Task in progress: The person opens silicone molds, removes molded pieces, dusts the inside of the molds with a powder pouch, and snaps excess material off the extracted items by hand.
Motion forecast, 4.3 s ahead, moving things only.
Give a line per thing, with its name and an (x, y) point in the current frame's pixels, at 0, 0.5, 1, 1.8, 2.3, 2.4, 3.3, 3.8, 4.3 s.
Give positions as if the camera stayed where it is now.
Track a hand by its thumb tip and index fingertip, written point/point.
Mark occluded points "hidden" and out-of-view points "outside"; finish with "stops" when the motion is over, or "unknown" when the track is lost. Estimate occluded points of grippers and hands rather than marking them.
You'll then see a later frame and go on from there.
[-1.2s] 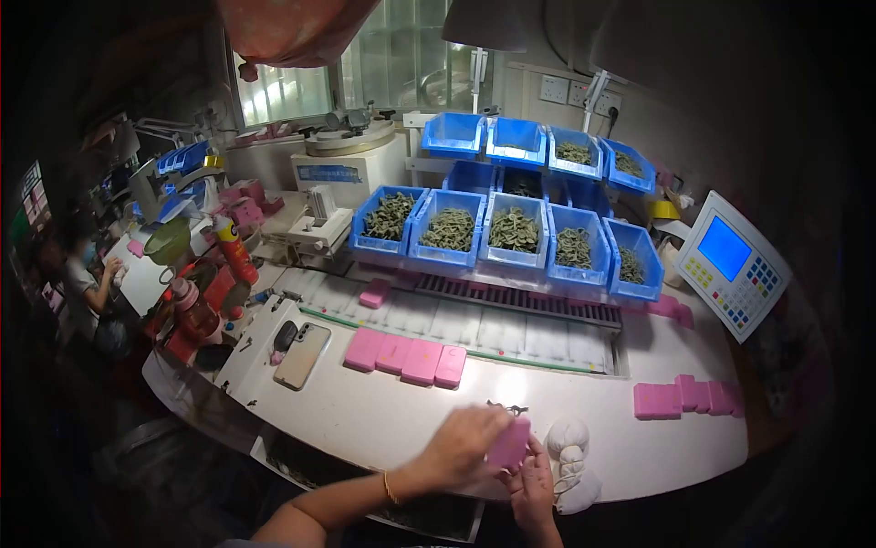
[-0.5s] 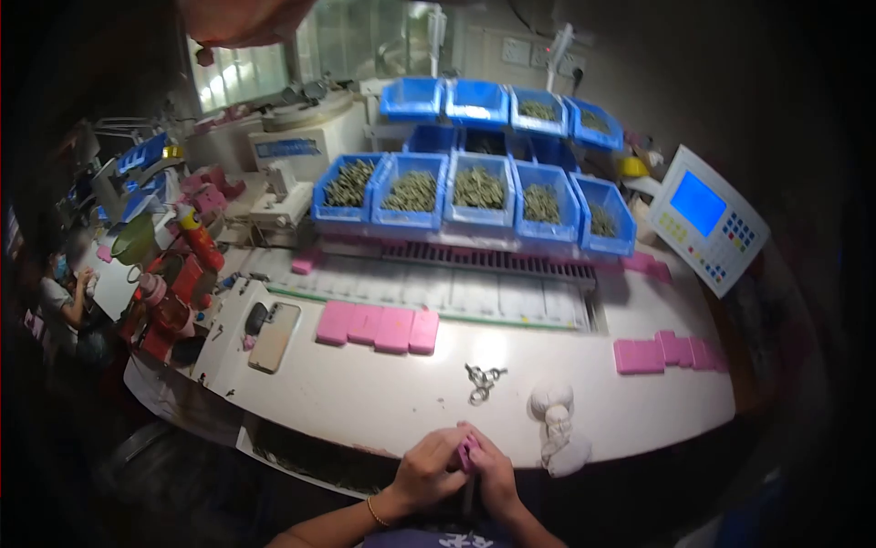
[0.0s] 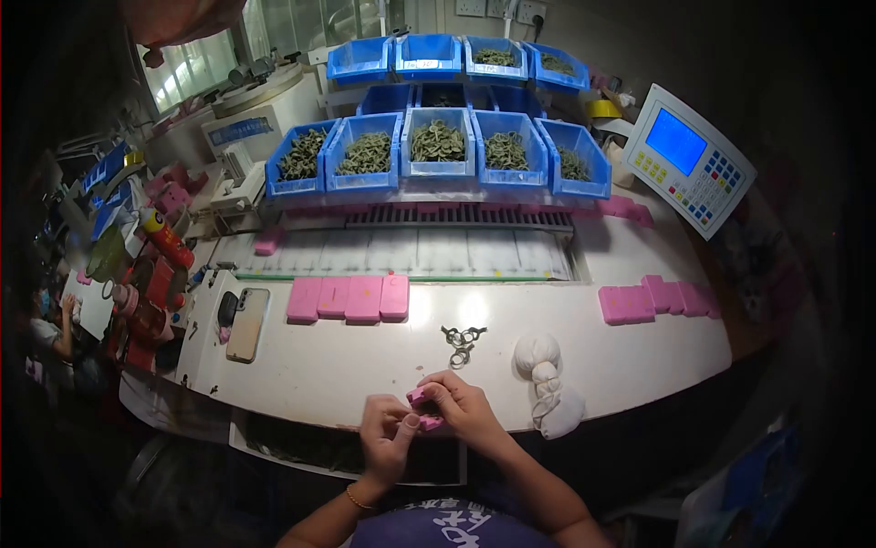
pink silicone mold: (426, 408) (425, 399) (412, 393) (437, 394) (416, 396) (418, 397) (405, 387) (419, 386) (419, 371)
white cloth powder pouch: (545, 379) (545, 379) (545, 379) (545, 379) (545, 379) (545, 379) (535, 362) (470, 400) (443, 426)
olive molded ring piece: hidden hidden (420, 392) (441, 395) (434, 371) (434, 371) (434, 371) (434, 371) hidden
left hand: (422, 418)/(407, 405) (422, 396)/(406, 385) (404, 403)/(380, 378) (414, 389)/(419, 364) (392, 387)/(394, 366) (394, 386)/(393, 365) (365, 341)/(416, 365) (413, 350)/(430, 358) (410, 338)/(436, 356)
right hand: (433, 383)/(424, 384) (425, 394)/(431, 380) (426, 390)/(439, 381) (451, 401)/(453, 392) (421, 405)/(426, 385) (427, 408)/(429, 388) (535, 382)/(538, 346) (480, 433)/(472, 398) (462, 463)/(443, 436)

